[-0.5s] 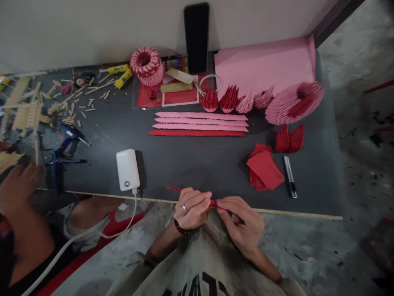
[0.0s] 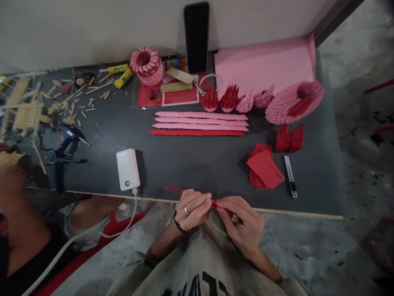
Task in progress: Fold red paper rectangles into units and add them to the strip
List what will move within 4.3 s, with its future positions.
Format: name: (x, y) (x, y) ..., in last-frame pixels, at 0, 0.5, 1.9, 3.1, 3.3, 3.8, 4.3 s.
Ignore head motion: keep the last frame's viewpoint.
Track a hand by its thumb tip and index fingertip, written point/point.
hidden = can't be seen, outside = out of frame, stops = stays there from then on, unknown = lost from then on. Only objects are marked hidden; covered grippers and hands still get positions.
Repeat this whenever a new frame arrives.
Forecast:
short strip of red folded units: (187, 195) (184, 196) (192, 177) (189, 168) stops
red paper rectangle: (266, 169) (266, 169) (266, 166) (220, 195) (218, 196) (217, 189) (219, 189)
right hand: (220, 209)/(216, 205) (222, 210)/(216, 205) (247, 182)/(249, 172) (228, 206)/(225, 206) (229, 198)/(228, 197) (227, 191)/(229, 191) (230, 188)/(237, 180)

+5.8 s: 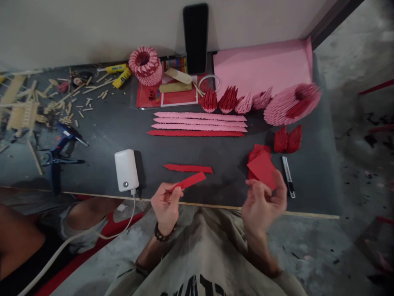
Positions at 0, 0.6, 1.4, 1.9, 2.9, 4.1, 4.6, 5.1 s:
red paper rectangle: (188, 182) (208, 187) (213, 194) (214, 190) (212, 187) (214, 191) (216, 188) (215, 185)
left hand: (185, 188)/(183, 191) (194, 191)/(194, 192) (208, 195)/(213, 196) (210, 189)/(208, 190) (204, 184)/(199, 191) (213, 190)/(207, 197) (215, 194)/(213, 200) (213, 191)/(211, 196)
right hand: (248, 183)/(262, 172) (232, 186)/(229, 185) (213, 193)/(211, 198) (214, 193)/(213, 196) (210, 193)/(211, 194) (225, 195)/(221, 187) (217, 193)/(218, 192) (216, 188)/(218, 186)

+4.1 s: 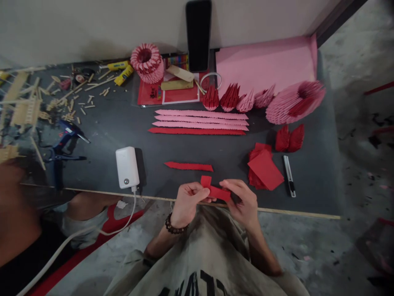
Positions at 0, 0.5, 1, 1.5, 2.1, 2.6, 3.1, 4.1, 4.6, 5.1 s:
left hand: (212, 188)/(207, 196) (215, 192)/(212, 199) (213, 190)/(211, 195) (213, 189)/(210, 197) (205, 189)/(216, 197) (215, 189)/(208, 193) (207, 190)/(211, 194) (213, 190)/(213, 190) stops
right hand: (225, 194)/(220, 185) (217, 191)/(218, 190) (216, 186)/(218, 185) (215, 190)/(214, 184) (218, 190)/(216, 194) (215, 196)/(218, 183) (218, 192)/(217, 198) (218, 193)/(217, 191) (221, 197)/(216, 194) unknown

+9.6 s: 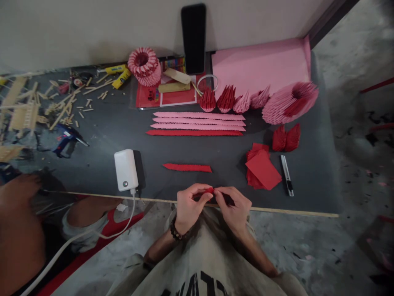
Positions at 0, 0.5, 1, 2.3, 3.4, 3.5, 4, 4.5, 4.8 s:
short strip of red folded units: (187, 168) (187, 168) (187, 168) (187, 168) (187, 168) (186, 170) (187, 193) (187, 199) (187, 199)
red paper rectangle: (210, 192) (210, 192) (212, 190) (215, 197) (225, 192) (222, 189) (221, 192) (217, 204) (216, 205)
left hand: (213, 192)/(212, 189) (213, 194)/(212, 189) (213, 191)/(211, 190) (217, 195)/(210, 193) (206, 172)/(209, 164) (206, 172)/(209, 167) (209, 195)/(210, 193) (208, 207)/(209, 204) (207, 208)/(212, 209)
right hand: (217, 192)/(215, 192) (216, 190)/(214, 191) (221, 192)/(217, 184) unknown

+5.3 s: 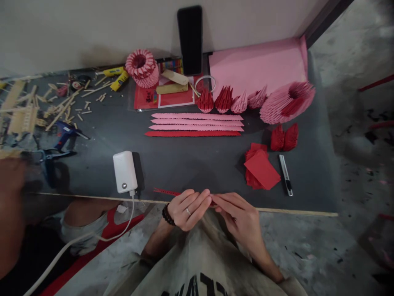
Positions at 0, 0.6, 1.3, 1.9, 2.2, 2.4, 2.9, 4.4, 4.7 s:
short strip of red folded units: (182, 196) (186, 193) (189, 180) (188, 172) stops
red paper rectangle: (262, 169) (262, 169) (262, 169) (261, 166) (242, 184) (214, 196) (210, 190) (214, 191) (220, 189)
left hand: (205, 204)/(208, 201) (208, 202)/(214, 198) (209, 186)/(215, 176) (204, 187)/(207, 173) (211, 192)/(209, 175) (209, 198)/(214, 196) (207, 195)/(205, 196) (208, 191)/(208, 195) (207, 192)/(207, 195)
right hand: (220, 205)/(211, 198) (218, 199)/(215, 198) (225, 188)/(223, 184) (260, 184)/(257, 176) (248, 197)/(245, 191) (224, 209)/(220, 204) (224, 193)/(227, 196) (230, 185)/(232, 184) (213, 196)/(222, 178)

